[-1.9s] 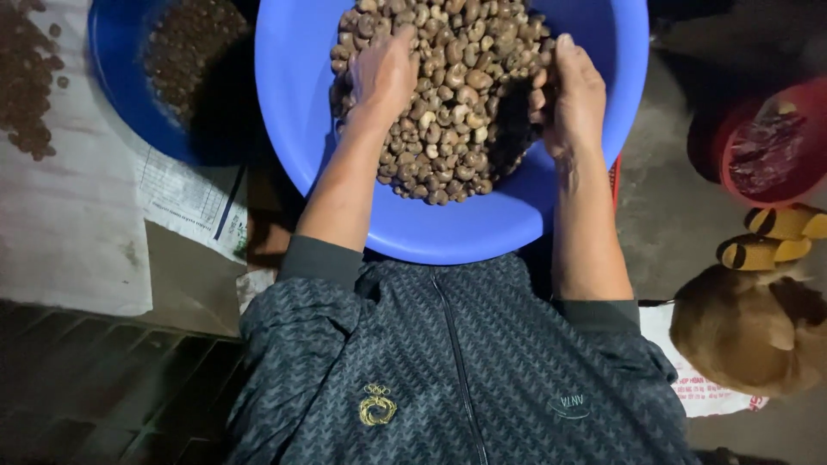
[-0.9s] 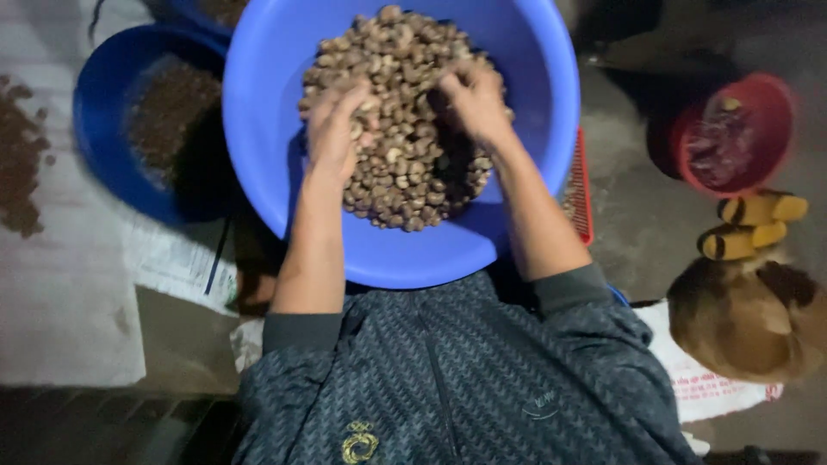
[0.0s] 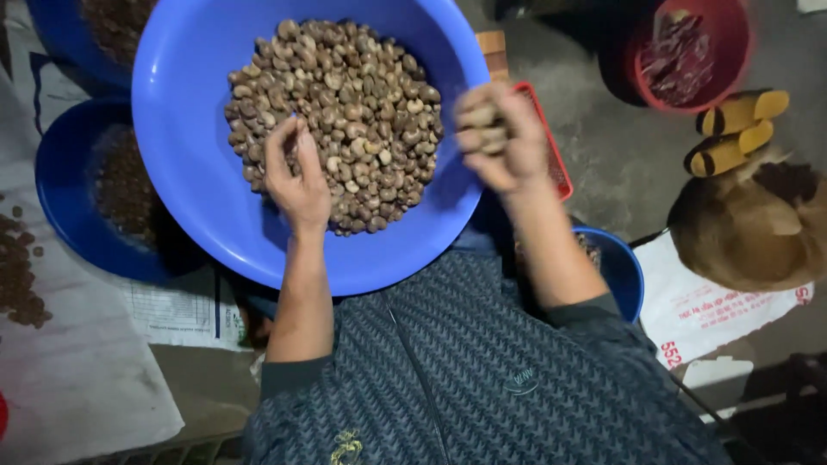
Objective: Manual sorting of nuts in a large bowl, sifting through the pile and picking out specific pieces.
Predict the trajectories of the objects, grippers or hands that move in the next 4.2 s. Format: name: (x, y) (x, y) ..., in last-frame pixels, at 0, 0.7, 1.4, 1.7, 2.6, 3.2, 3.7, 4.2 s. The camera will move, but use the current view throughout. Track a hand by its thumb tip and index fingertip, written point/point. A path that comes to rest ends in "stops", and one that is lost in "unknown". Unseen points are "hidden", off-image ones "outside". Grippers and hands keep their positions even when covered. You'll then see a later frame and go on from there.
handful of cashew nuts: hidden hidden hidden hidden hidden (405, 111) (402, 102) (400, 94)
left hand: (302, 141)/(295, 122) (336, 153)/(336, 141) (345, 186)/(358, 174) (327, 185)/(345, 177) (334, 189)/(337, 176) (347, 183)/(342, 179) (337, 172)/(340, 151) (346, 123)/(344, 107)
right hand: (496, 85)/(469, 103) (524, 140)/(547, 148) (477, 119)/(470, 104) (400, 158)/(385, 137) (386, 157)/(391, 134) (392, 66)/(386, 88) (377, 103)/(380, 86) (401, 57)/(383, 67)

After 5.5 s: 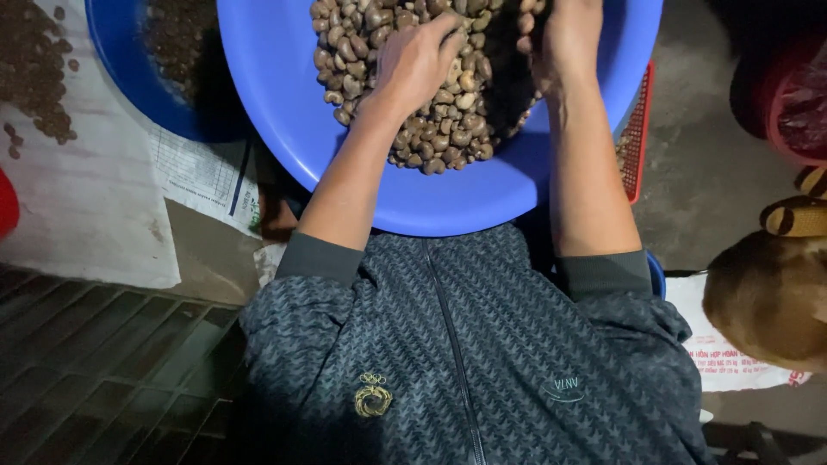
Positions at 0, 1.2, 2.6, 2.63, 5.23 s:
left hand: (456, 36)/(456, 20) (440, 30)/(441, 12) outside/(408, 12) outside/(416, 15) outside/(318, 3)
right hand: outside outside (460, 7)/(459, 7) (453, 12)/(452, 11) outside

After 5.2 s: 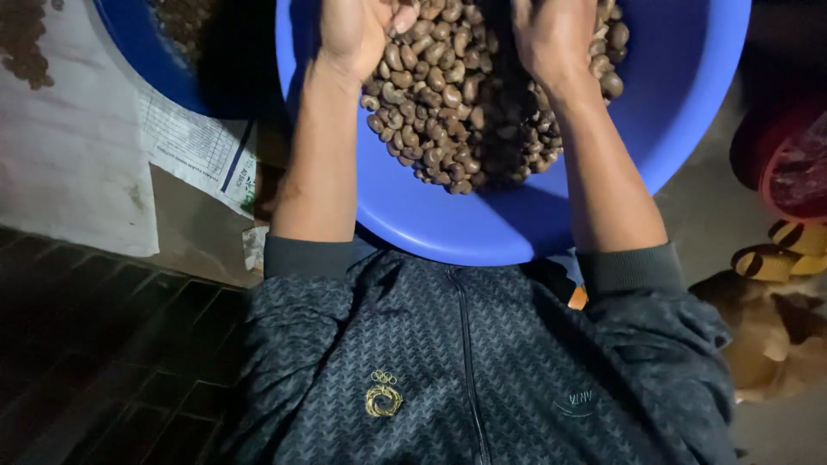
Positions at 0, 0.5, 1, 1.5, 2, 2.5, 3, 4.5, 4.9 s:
small bunch of cashew nuts: hidden hidden hidden outside (402, 8) (406, 20) hidden hidden hidden
left hand: outside outside outside outside (414, 4)/outside outside (400, 4)/outside (463, 50)/(468, 39) (442, 62)/(447, 53)
right hand: outside/(535, 5) outside outside/(573, 4) outside outside outside outside (535, 41)/(537, 23) (500, 96)/(495, 53)

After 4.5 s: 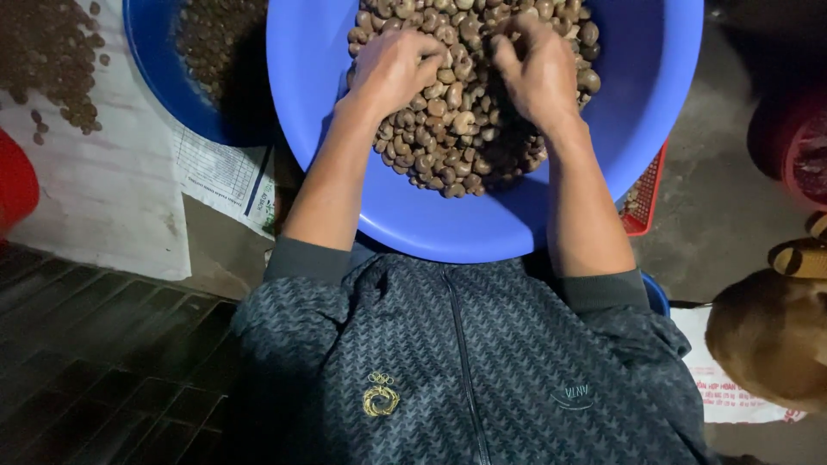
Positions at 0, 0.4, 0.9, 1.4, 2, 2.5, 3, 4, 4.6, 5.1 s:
handful of cashew nuts: hidden hidden hidden hidden hidden hidden hidden (556, 57) (500, 74) (514, 73)
small bunch of cashew nuts: hidden hidden hidden hidden hidden (383, 55) (387, 55) hidden (437, 47) hidden
left hand: (437, 64)/(441, 53) (416, 76)/(421, 68) (410, 75)/(412, 68) (400, 87)/(400, 62) (420, 80)/(427, 67) (381, 20)/(407, 46) (393, 22)/(412, 37) (464, 69)/(458, 64) (467, 47)/(463, 42) (519, 80)/(534, 41)
right hand: (499, 50)/(500, 34) (477, 104)/(468, 64) (472, 130)/(472, 116) (498, 102)/(505, 90) (502, 100)/(506, 88) (503, 90)/(501, 75) (486, 84)/(490, 70) (586, 15)/(560, 25) (531, 19)/(487, 52) (534, 22)/(498, 39)

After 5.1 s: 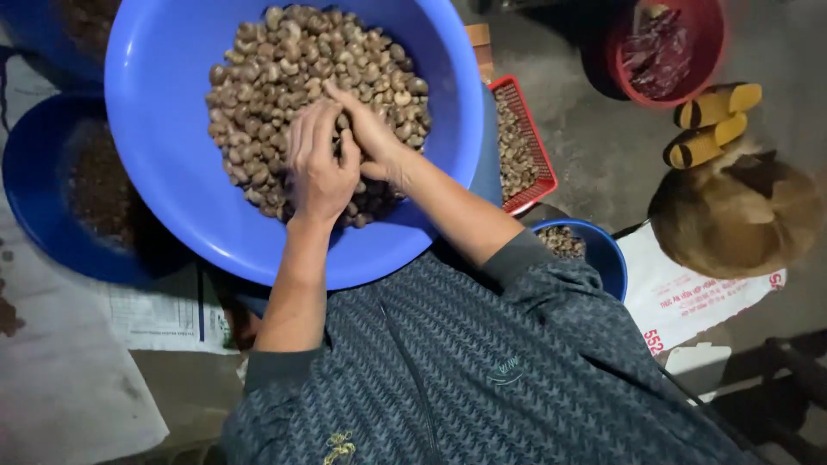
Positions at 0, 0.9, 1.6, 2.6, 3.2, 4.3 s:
handful of cashew nuts: (344, 132) (536, 101) hidden hidden hidden hidden
left hand: (347, 136)/(338, 105) (288, 154)/(276, 130) (296, 159)/(294, 144) (304, 144)/(294, 135) (221, 129)/(256, 123) (288, 150)/(293, 140)
right hand: (334, 89)/(324, 109) (556, 66)/(533, 69) (534, 143)/(523, 145) (475, 116)/(474, 91) (319, 138)/(318, 135) (351, 87)/(348, 71)

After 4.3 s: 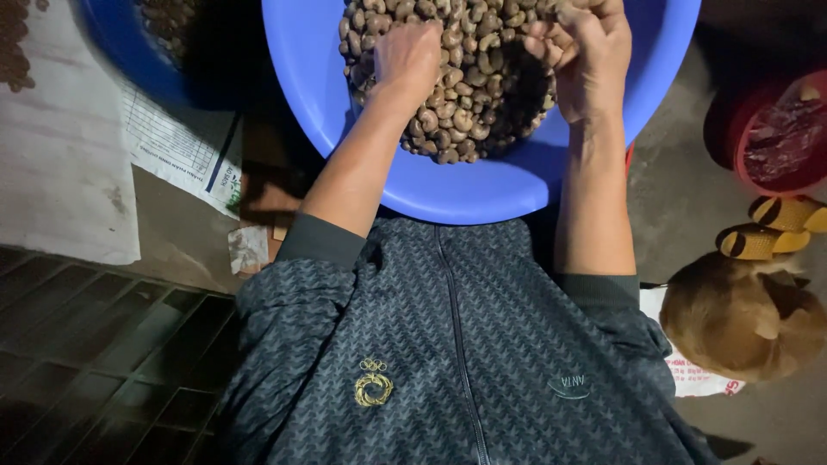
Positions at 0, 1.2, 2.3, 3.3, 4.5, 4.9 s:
handful of cashew nuts: (558, 23) hidden (557, 17) (600, 43) hidden hidden
left hand: (420, 44)/(430, 36) (441, 13)/outside outside (473, 8)/(474, 18) (435, 79)/(444, 69) (450, 34)/(450, 49)
right hand: (566, 13)/outside (507, 13)/(509, 2) outside (646, 4)/(620, 34) (556, 18)/(564, 38) (495, 93)/(481, 75)

